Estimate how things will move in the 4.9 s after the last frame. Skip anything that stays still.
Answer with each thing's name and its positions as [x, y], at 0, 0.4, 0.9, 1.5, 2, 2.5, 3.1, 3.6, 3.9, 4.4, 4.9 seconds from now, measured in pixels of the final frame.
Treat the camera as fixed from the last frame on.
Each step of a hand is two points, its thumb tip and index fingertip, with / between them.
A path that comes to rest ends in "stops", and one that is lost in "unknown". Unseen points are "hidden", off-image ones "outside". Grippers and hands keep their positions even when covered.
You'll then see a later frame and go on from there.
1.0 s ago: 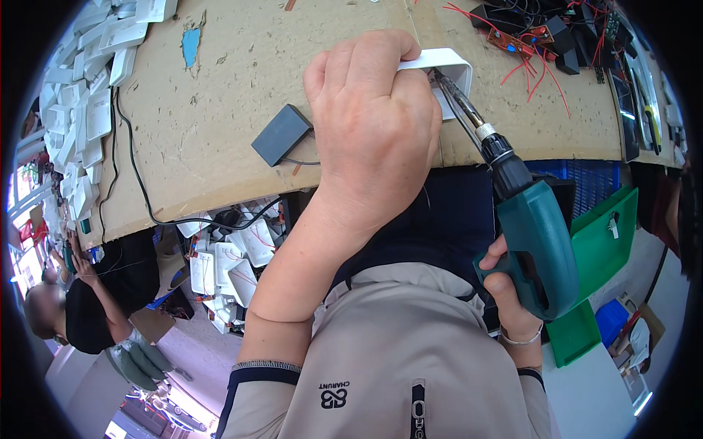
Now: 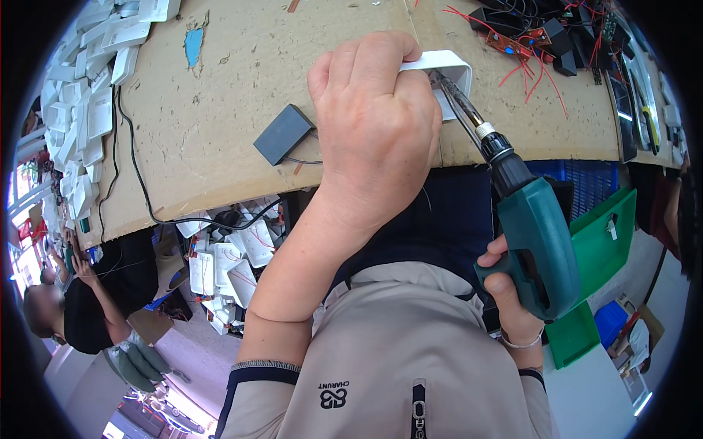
white plastic housing with wired black box: [442, 83] [443, 83] [441, 81] [441, 81] [441, 80] [440, 81] [440, 80] [447, 78] [428, 69] [191, 124] [205, 330]
teal soldering gun: [527, 223] [529, 226] [531, 230] [529, 227] [529, 223] [527, 223] [533, 233] [555, 246] [573, 238] [609, 242] [600, 183]
left hand: [415, 89]/[413, 85] [418, 91]/[413, 87] [417, 92]/[413, 87] [418, 91]/[413, 88] [416, 90]/[412, 85] [417, 89]/[412, 86] [416, 90]/[412, 85] [420, 82]/[418, 79] [408, 97]/[387, 44] [188, 147]/[185, 105] [208, 336]/[203, 327]
right hand: [479, 279]/[523, 212] [479, 284]/[520, 214] [480, 288]/[519, 220] [481, 282]/[518, 214] [478, 278]/[523, 209] [474, 279]/[519, 212] [482, 288]/[518, 226] [506, 316]/[527, 233] [534, 294]/[544, 222] [546, 250]/[575, 232] [600, 227]/[566, 137]

